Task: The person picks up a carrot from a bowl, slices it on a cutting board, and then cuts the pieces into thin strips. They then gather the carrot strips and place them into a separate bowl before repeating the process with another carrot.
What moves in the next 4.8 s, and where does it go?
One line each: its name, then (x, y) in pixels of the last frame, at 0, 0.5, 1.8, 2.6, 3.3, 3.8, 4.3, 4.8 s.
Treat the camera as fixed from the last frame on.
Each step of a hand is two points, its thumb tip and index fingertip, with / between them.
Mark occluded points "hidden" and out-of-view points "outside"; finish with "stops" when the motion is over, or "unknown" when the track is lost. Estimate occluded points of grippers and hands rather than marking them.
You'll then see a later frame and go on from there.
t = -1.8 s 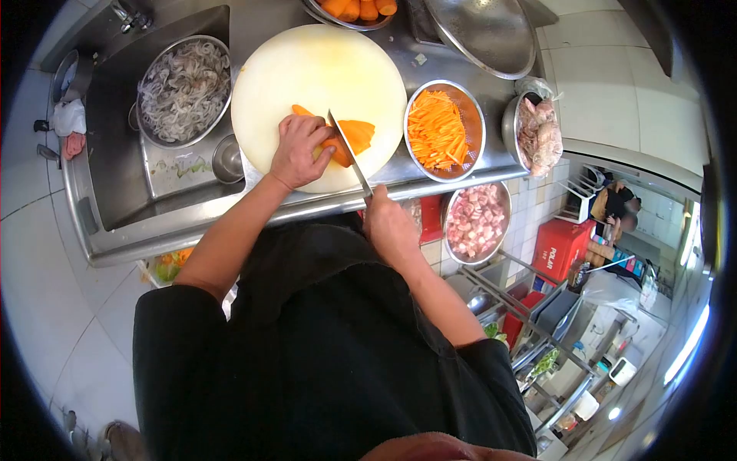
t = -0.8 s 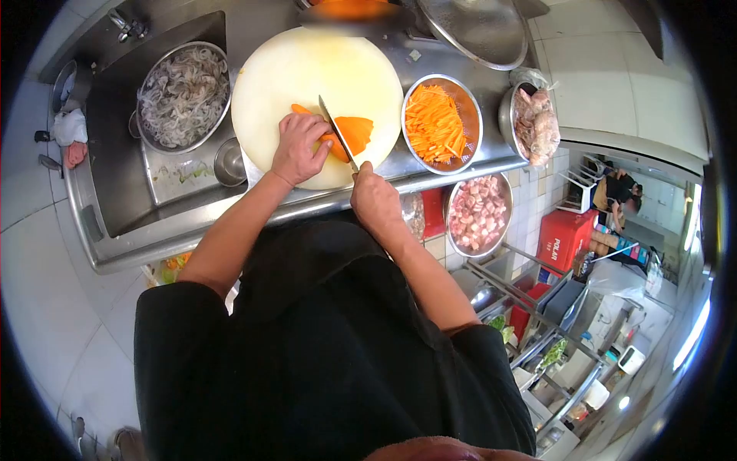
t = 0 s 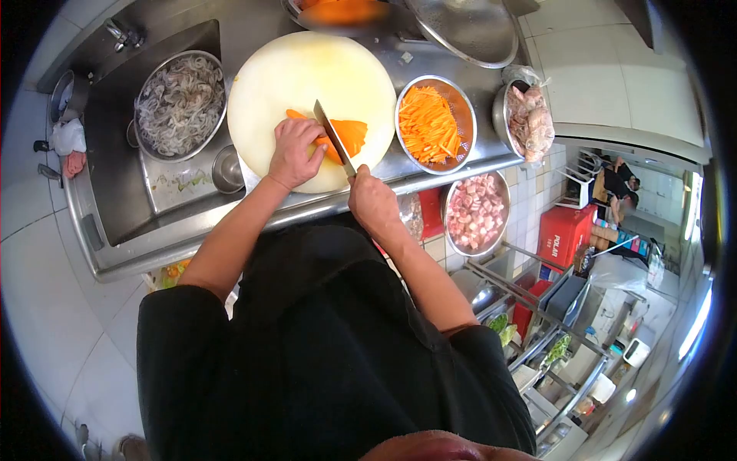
cleaver with wooden handle: (334, 137) (337, 143) (339, 145) (336, 145) (331, 147) (333, 151) (335, 160) (330, 151)
left hand: (325, 147)/(324, 133) (320, 149)/(316, 133) (315, 145)/(316, 132) (314, 145)/(313, 133) (316, 150)/(316, 137) (312, 152)/(311, 140) stops
right hand: (352, 180)/(360, 182) (366, 189)/(366, 183) (372, 198)/(375, 190) (370, 198)/(373, 189) (359, 192)/(362, 187) (368, 196)/(368, 191) (370, 211)/(372, 201) (366, 198)/(367, 191)

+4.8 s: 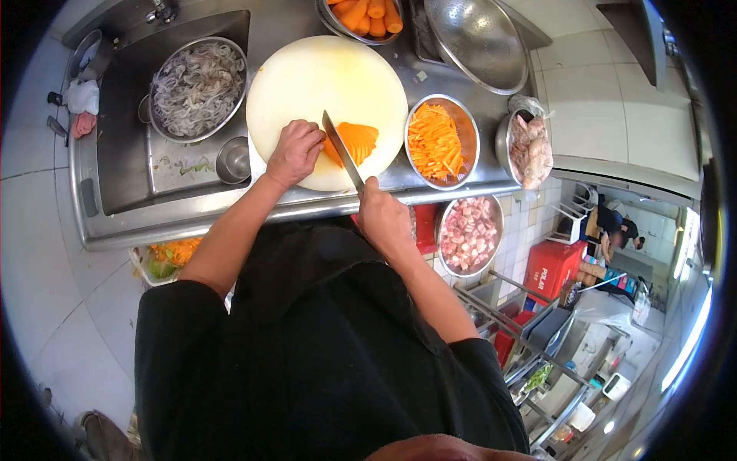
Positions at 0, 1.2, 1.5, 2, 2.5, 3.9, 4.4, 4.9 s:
left hand: (321, 147)/(323, 137) (319, 146)/(322, 136) (321, 148)/(322, 139) (317, 144)/(319, 137) (315, 142)/(315, 136) (313, 139)/(316, 134) (311, 137)/(312, 132) (308, 135)/(308, 132)
right hand: (371, 199)/(373, 193) (368, 205)/(369, 201) (360, 192)/(364, 190) (371, 201)/(374, 198) (356, 194)/(360, 189) (364, 198)/(365, 193) (360, 189)/(366, 188) (351, 189)/(357, 186)

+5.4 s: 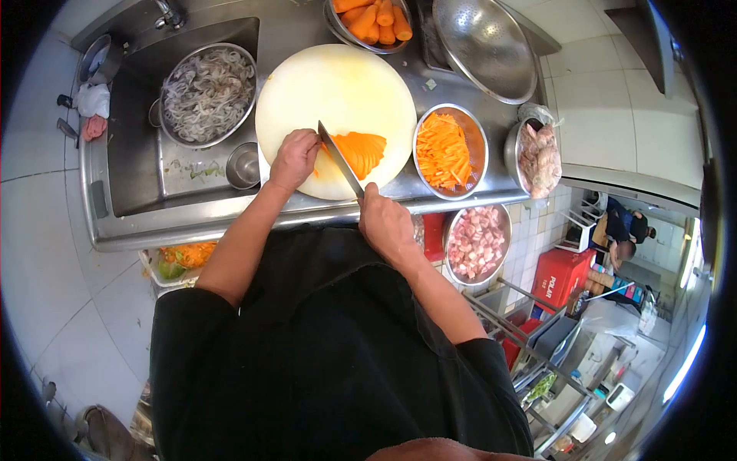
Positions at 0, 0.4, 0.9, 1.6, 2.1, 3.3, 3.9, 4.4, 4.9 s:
cleaver with wooden handle: (340, 158) (343, 154) (345, 155) (376, 104) stops
left hand: (316, 145)/(318, 143) (319, 152)/(319, 146) (186, 265)/(177, 257) (338, 156)/(349, 143) (374, 178)/(376, 136) (352, 185)/(361, 143) (359, 175)/(364, 138) stops
right hand: (368, 203)/(372, 202) (360, 193)/(370, 187) (362, 192)/(370, 185) (404, 141)/(410, 129) (388, 155)/(382, 137) (374, 168)/(376, 142) (365, 174)/(372, 157) (406, 170)/(409, 160) (449, 154)/(455, 139)

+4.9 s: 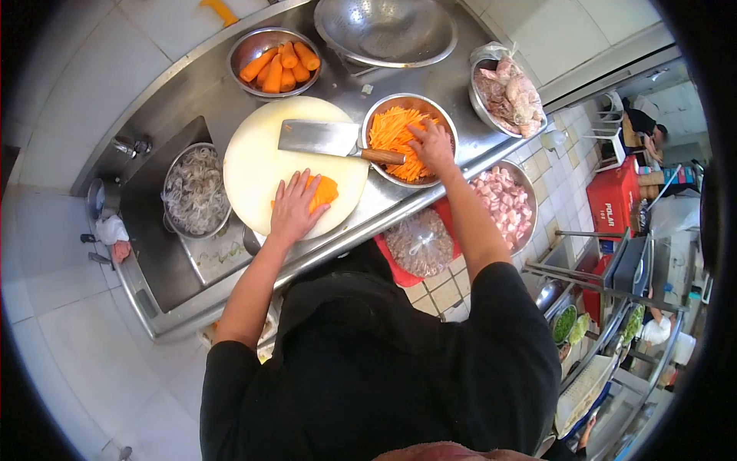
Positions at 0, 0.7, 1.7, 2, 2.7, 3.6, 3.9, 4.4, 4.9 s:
cleaver with wooden handle: (320, 138) (317, 137) (344, 185) (345, 192) (338, 193) (329, 186) (330, 191) (331, 182) (322, 184)
peeled carrot: (318, 191) (301, 201) (306, 195) (312, 193) (300, 195) (299, 194) (299, 195) (306, 191) (299, 195)
left hand: (328, 206)/(317, 176) (274, 227)/(265, 205) (316, 217)/(298, 180) (327, 204)/(315, 176) (322, 201)/(324, 188) (323, 203)/(323, 190) (321, 202)/(322, 190) stops
right hand: (412, 143)/(409, 126) (371, 166)/(369, 154) (369, 226)/(375, 212) (372, 229)/(381, 222) (369, 226)/(373, 229) (359, 218)/(365, 221) (360, 225)/(368, 227) (362, 210)/(370, 226) (351, 216)/(359, 220)

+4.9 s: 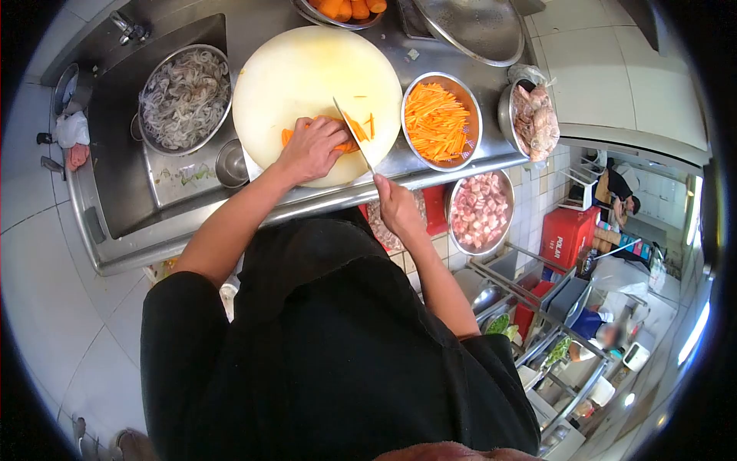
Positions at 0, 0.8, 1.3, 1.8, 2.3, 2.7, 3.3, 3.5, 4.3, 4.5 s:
cleaver with wooden handle: (352, 134) (353, 139) (352, 138) (353, 149) (349, 150) (342, 145) (344, 150) (339, 144) (334, 141) (337, 149)
left hand: (339, 153)/(346, 140) (339, 153)/(344, 141) (337, 149)/(333, 122) (331, 164)/(333, 146) (331, 159)/(336, 146) (332, 163)/(336, 149) (331, 161)/(332, 149) (330, 160)/(331, 147) (323, 166)/(326, 152) (323, 166)/(326, 152)
right hand: (380, 179)/(378, 184) (381, 180)/(377, 192) (380, 175)/(376, 190) (380, 190)/(376, 200) (375, 193)/(374, 202) (371, 188)/(370, 199) (371, 192)/(370, 203) (366, 184)/(366, 198) (363, 181)/(363, 197) (365, 191)/(365, 204)

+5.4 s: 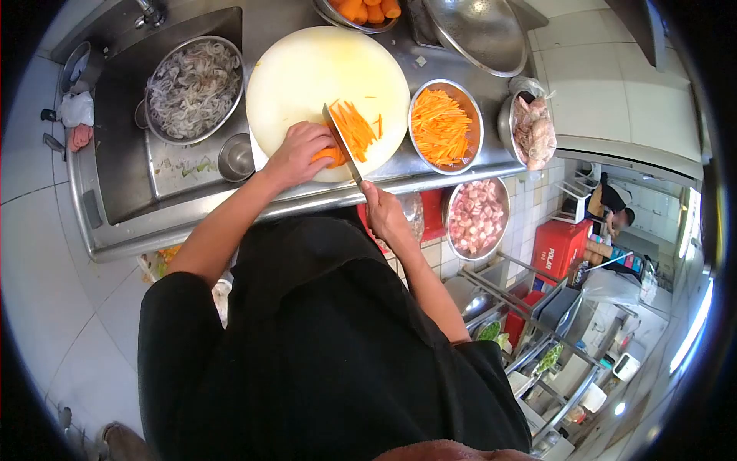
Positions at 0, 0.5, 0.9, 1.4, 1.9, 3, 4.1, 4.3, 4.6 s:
cleaver with wooden handle: (342, 143) (340, 144) (338, 143) (336, 145) (339, 153) (330, 145) (334, 153) (327, 143) (325, 144)
peeled carrot: (333, 148) (333, 148) (331, 149) (327, 149) (326, 151) (307, 149) (323, 150) stops
left hand: (328, 161)/(331, 148) (325, 162)/(330, 149) (324, 161)/(329, 149) (317, 158)/(321, 147) (317, 158)/(322, 147) (288, 149)/(288, 131) (311, 165)/(319, 153) stops

